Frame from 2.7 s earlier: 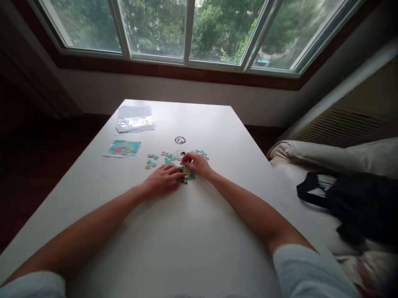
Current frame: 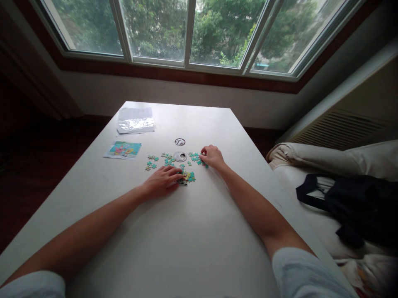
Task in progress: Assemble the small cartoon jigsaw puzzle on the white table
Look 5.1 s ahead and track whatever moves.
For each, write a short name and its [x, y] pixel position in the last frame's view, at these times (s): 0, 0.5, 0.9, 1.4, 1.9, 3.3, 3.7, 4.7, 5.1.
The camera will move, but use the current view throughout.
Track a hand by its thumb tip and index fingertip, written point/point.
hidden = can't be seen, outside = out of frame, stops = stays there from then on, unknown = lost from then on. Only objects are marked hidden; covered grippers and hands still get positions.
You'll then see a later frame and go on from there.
small turquoise jigsaw piece: [202, 154] [201, 153] [188, 159] [182, 166] stops
right hand: [201, 156]/[202, 154] [201, 154]/[201, 153] [188, 159]/[188, 158] [183, 166]/[182, 166] [182, 165]/[182, 165] [204, 160]/[201, 159] [206, 167]/[206, 163] stops

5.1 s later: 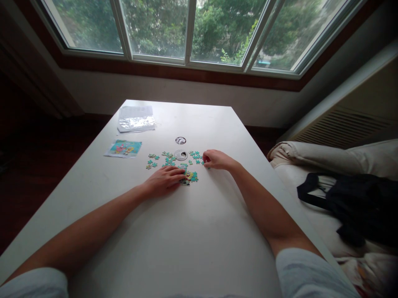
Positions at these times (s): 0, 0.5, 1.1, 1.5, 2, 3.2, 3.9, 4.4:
small turquoise jigsaw piece: [204, 161] [198, 162] [179, 168] [178, 168] [171, 167] [174, 170] [175, 171] hidden
left hand: [178, 184]/[187, 178] [176, 174]/[179, 174] [175, 170]/[175, 169] [174, 170]/[177, 167] [170, 168]/[172, 166] [171, 170]/[174, 168] [172, 171]/[174, 172] [175, 174]/[178, 174]
right hand: [206, 164]/[206, 163] [201, 165]/[200, 163] [180, 170]/[183, 168] [179, 170]/[183, 168] [184, 168]/[184, 168] [180, 176]/[180, 170] [179, 176]/[180, 170] [193, 159]/[193, 159]

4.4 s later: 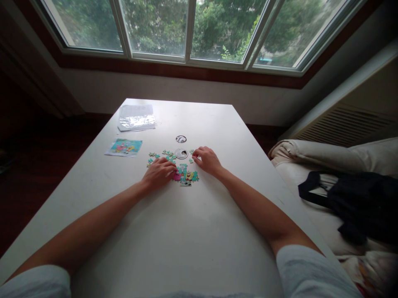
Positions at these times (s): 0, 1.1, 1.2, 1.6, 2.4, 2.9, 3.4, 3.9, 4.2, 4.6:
small turquoise jigsaw piece: hidden [203, 156] [204, 156] [202, 157] [183, 163] [179, 167] stops
right hand: [193, 157]/[193, 158] [204, 157]/[204, 155] [203, 157]/[204, 156] [202, 158]/[202, 156] [183, 166]/[186, 164] [181, 168]/[184, 167] [182, 168]/[183, 167] [183, 167]/[183, 166] [184, 167]/[184, 167] [182, 170]/[182, 169]

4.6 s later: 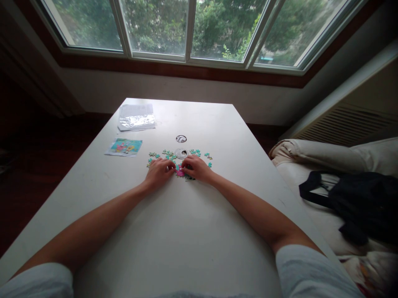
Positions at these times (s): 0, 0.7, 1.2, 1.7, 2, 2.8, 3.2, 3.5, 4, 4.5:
small multicolored jigsaw piece: [210, 158] [210, 158] [210, 158] [209, 157] [209, 157] [208, 158] [206, 158] [205, 159] [193, 160] [180, 165]
right hand: [182, 170]/[182, 169] [182, 170]/[183, 169] [190, 160]/[189, 161] [209, 158]/[211, 158] [210, 157]/[211, 157] [210, 160]/[208, 159] [209, 159]/[207, 158] [207, 160]/[206, 158] [194, 162]/[192, 158] [182, 171]/[185, 166]

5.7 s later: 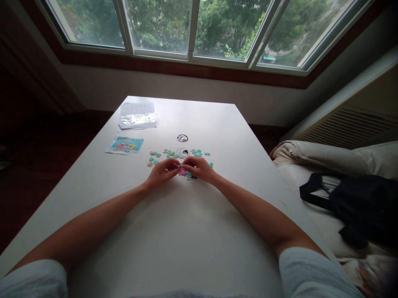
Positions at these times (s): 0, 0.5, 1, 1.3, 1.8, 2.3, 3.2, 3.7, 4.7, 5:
small multicolored jigsaw piece: [181, 167] [181, 168] [181, 173] [181, 173] [182, 175] [182, 175] hidden hidden [182, 177] [182, 178]
left hand: [180, 169]/[179, 166] [180, 170]/[179, 167] [176, 171]/[179, 170] [178, 174]/[180, 174] [179, 176]/[182, 175] [180, 178]/[183, 176] [180, 180]/[185, 181] stops

